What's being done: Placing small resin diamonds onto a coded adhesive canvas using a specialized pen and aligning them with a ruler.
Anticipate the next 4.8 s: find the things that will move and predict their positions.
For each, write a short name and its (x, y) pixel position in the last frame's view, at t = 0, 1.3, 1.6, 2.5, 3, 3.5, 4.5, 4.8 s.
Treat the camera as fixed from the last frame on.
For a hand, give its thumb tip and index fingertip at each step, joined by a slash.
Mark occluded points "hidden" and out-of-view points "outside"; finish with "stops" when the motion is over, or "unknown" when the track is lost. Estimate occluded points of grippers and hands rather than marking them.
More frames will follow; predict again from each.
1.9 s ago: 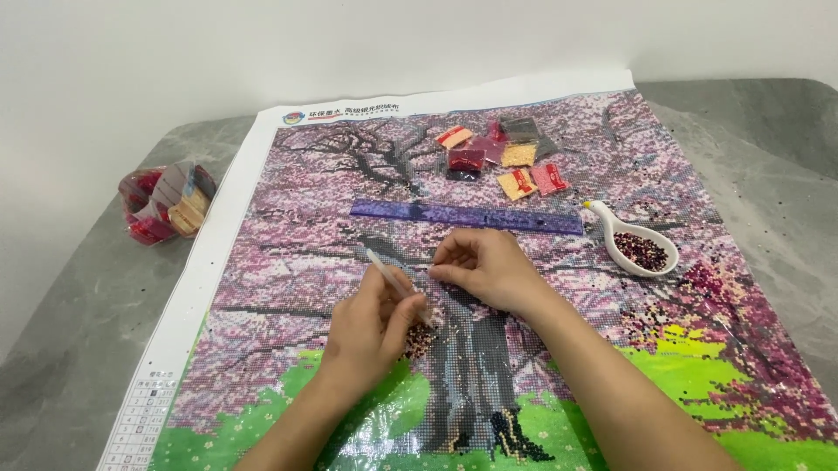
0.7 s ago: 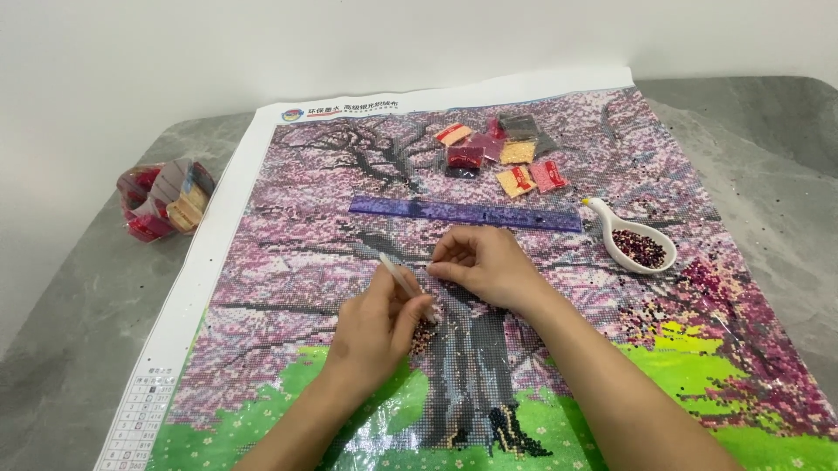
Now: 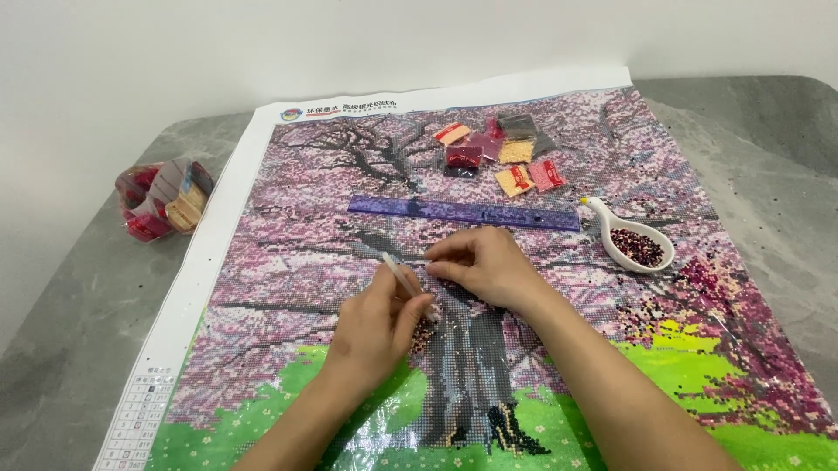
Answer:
translucent white diamond painting pen: (409, 288) (415, 371) (443, 356) (471, 384) (459, 366) (468, 375) (464, 361) (469, 367)
left hand: (428, 297)/(413, 298) (457, 392)/(427, 364) (479, 372)/(466, 366) (495, 409)/(477, 399) (484, 382)/(470, 373) (489, 389)/(472, 380) (488, 378)/(474, 373) (489, 385)/(475, 376)
right hand: (428, 271)/(424, 258) (420, 294)/(430, 285) (425, 283)/(428, 280) stops

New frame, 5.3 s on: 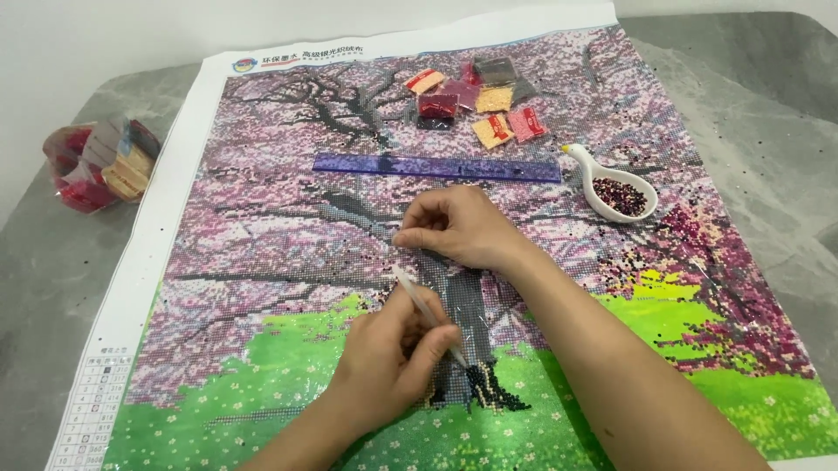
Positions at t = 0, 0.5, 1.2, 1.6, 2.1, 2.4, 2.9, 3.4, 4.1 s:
translucent white diamond painting pen: (432, 319) (432, 315) (437, 315) (439, 317) (435, 322) (433, 320) (328, 264) (407, 109) (405, 121)
left hand: (454, 331)/(444, 326) (453, 328)/(443, 327) (459, 330)/(450, 328) (462, 332)/(447, 330) (458, 339)/(448, 334) (459, 339)/(448, 334) (342, 268)/(346, 272) (436, 107)/(427, 113) (417, 106)/(415, 115)
right hand: (395, 242)/(403, 240) (395, 242)/(401, 239) (393, 243)/(402, 239) (394, 242)/(401, 239) (394, 242)/(404, 239) (394, 239)/(401, 240) (406, 218)/(416, 239) (429, 181)/(434, 170) (467, 144)/(471, 156)

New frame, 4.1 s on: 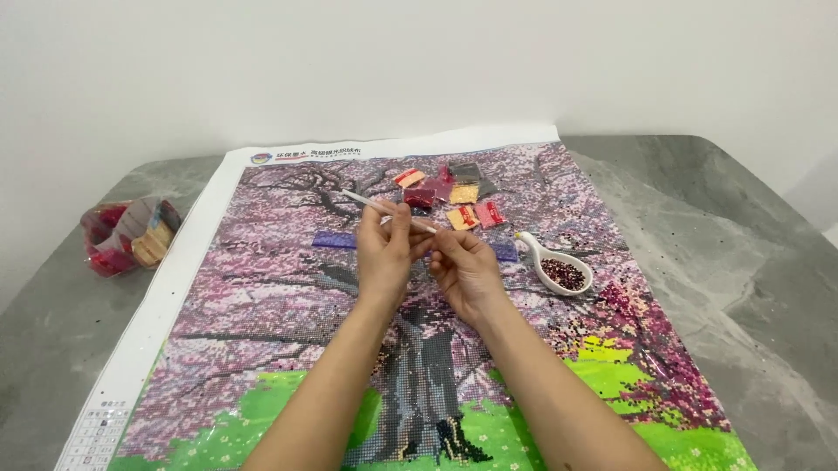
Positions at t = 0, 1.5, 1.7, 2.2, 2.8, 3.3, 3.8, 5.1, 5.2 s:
translucent white diamond painting pen: (390, 212) (348, 257) (317, 300) (344, 332) (348, 338) (345, 335) (326, 320) (254, 284) (286, 290)
left hand: (399, 203)/(398, 208) (354, 242)/(353, 247) (334, 306)/(334, 311) (359, 344)/(356, 348) (364, 350)/(353, 359) (362, 350)/(353, 355) (347, 324)/(347, 334) (265, 288)/(276, 297) (299, 301)/(312, 319)
right hand: (440, 230)/(443, 240) (420, 232)/(425, 252) (391, 249)/(404, 273) (392, 268)/(397, 282) (389, 273)/(393, 283) stops

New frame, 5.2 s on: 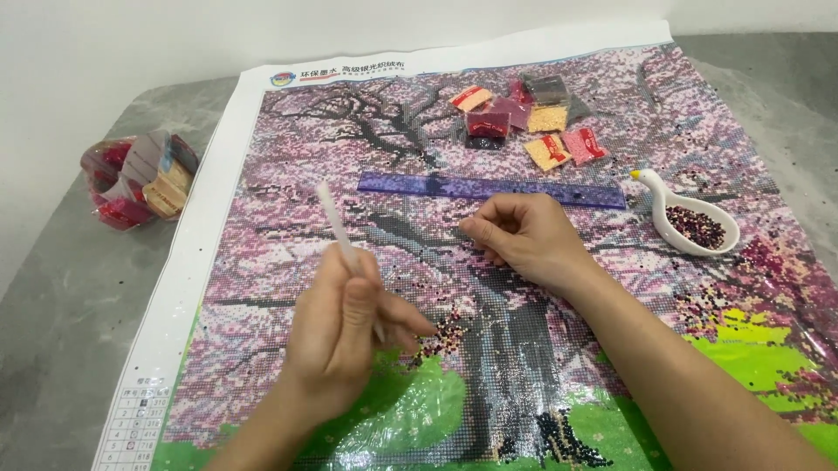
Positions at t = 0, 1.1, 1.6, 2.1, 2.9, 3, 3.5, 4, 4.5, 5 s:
translucent white diamond painting pen: (351, 259) (433, 318) (403, 286) (430, 363) (479, 359) (476, 372) (483, 385) (505, 404) (489, 364) (460, 410)
left hand: (371, 275)/(388, 297) (448, 334)/(448, 344) (425, 295)/(442, 316) (439, 356)/(465, 386) (507, 387)/(508, 389) (511, 404)/(510, 404) (515, 418)/(502, 414) (527, 431)/(519, 427) (519, 405)/(514, 406) (474, 436)/(466, 438)

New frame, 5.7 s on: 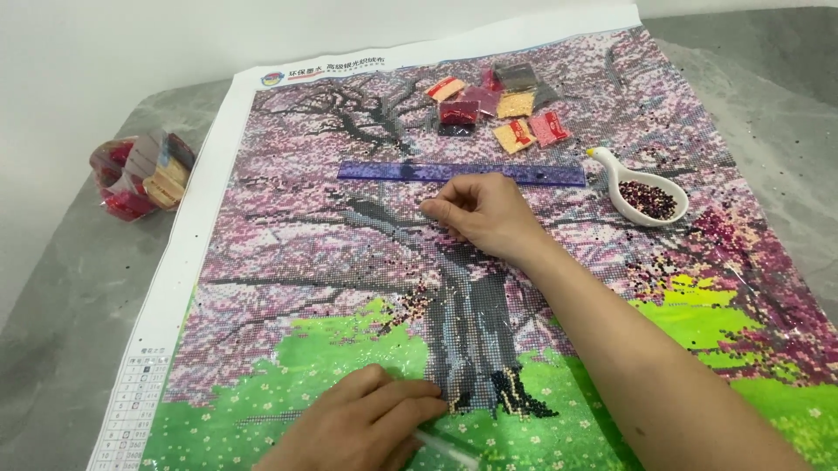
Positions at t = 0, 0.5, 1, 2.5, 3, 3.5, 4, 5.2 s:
translucent white diamond painting pen: (435, 444) (438, 449) (432, 407) hidden (293, 447) (244, 429) (288, 433) (297, 420)
left hand: (425, 428)/(445, 404) (452, 436)/(440, 437) (429, 404)/(443, 373) unknown

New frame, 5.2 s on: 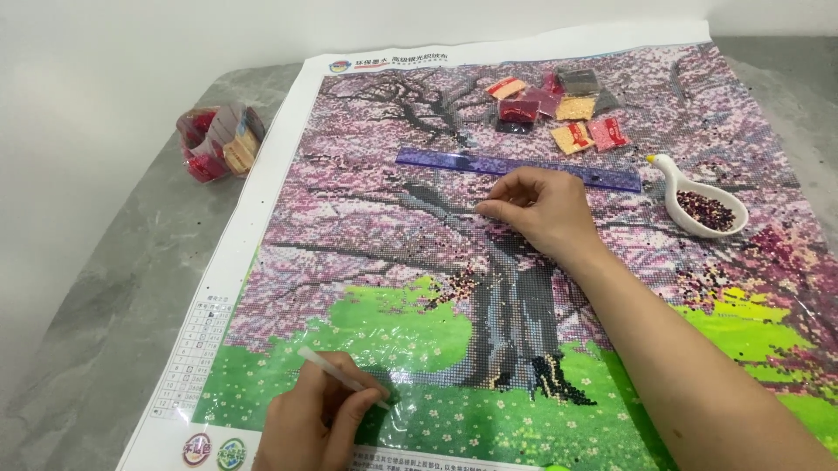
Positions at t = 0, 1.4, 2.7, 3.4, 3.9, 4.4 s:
translucent white diamond painting pen: (346, 378) (346, 384) (397, 426) (378, 403) (372, 421) hidden
left hand: (371, 390)/(364, 381) (382, 395)/(371, 386) (431, 426)/(421, 429) (404, 407)/(385, 394) (414, 445)/(388, 418) unknown

